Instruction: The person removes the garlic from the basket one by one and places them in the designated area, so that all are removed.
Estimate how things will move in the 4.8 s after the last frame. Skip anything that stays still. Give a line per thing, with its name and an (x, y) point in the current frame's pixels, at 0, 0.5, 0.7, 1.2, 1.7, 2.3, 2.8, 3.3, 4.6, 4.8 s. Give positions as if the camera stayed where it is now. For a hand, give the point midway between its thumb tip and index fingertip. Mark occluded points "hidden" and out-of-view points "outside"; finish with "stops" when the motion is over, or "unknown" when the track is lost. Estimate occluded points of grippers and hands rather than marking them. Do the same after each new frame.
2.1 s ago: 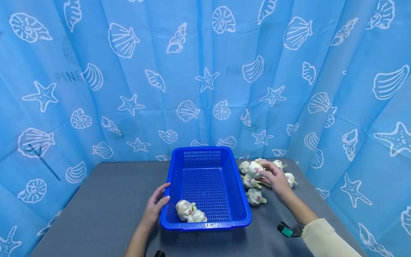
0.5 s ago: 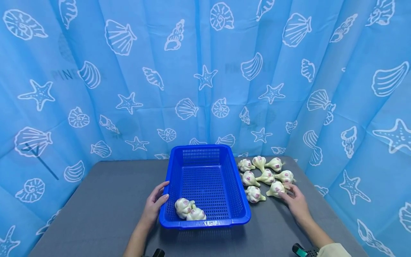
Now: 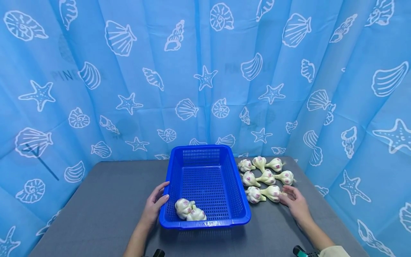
right hand: (286, 190) (288, 186) (288, 182) (279, 170) (263, 165) (250, 168) (240, 169) (228, 170) (202, 191) (197, 193)

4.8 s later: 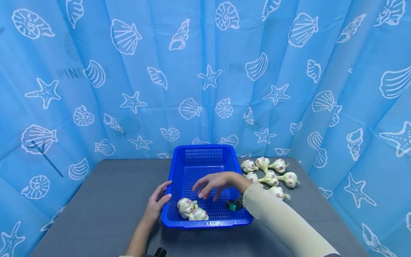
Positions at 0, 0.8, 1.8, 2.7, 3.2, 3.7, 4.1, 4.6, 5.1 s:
white garlic bulb: (186, 208) (185, 210) (187, 208) (197, 190) (202, 179) (212, 170) (225, 161) (241, 159) (260, 161)
right hand: (200, 193) (188, 204) (190, 201) (199, 190) (204, 179) (215, 169) (228, 159) (245, 156) (264, 159)

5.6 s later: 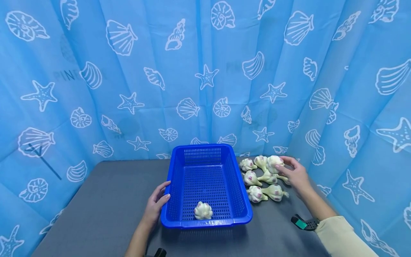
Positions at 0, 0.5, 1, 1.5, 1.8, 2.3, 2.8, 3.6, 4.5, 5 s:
white garlic bulb: (275, 164) (286, 177) (292, 186) stops
right hand: (282, 161) (293, 175) (299, 185) (302, 189) (301, 190) (303, 191) (303, 182) (278, 166) (249, 167) (237, 169)

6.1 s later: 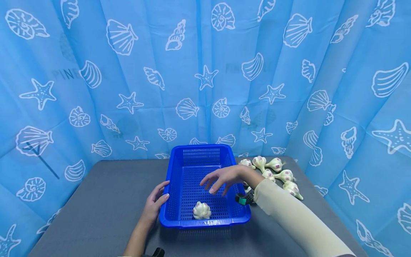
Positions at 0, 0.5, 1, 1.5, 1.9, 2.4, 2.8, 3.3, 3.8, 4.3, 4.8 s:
white garlic bulb: (202, 211) (202, 211) (202, 211) (202, 212) (201, 211) (199, 202) (198, 193) (205, 183) (218, 173) (235, 167) (251, 174)
right hand: (209, 189) (203, 197) (198, 206) (200, 213) (202, 212) (199, 200) (201, 192) (209, 182) (223, 171) (243, 165) (259, 172)

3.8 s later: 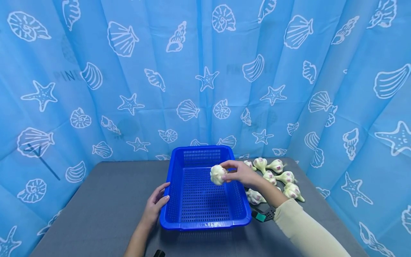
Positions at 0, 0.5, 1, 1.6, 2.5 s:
white garlic bulb: (218, 175) (236, 168) (252, 175) (260, 196) hidden
right hand: (224, 173) (244, 167) (260, 173) (269, 194) unknown

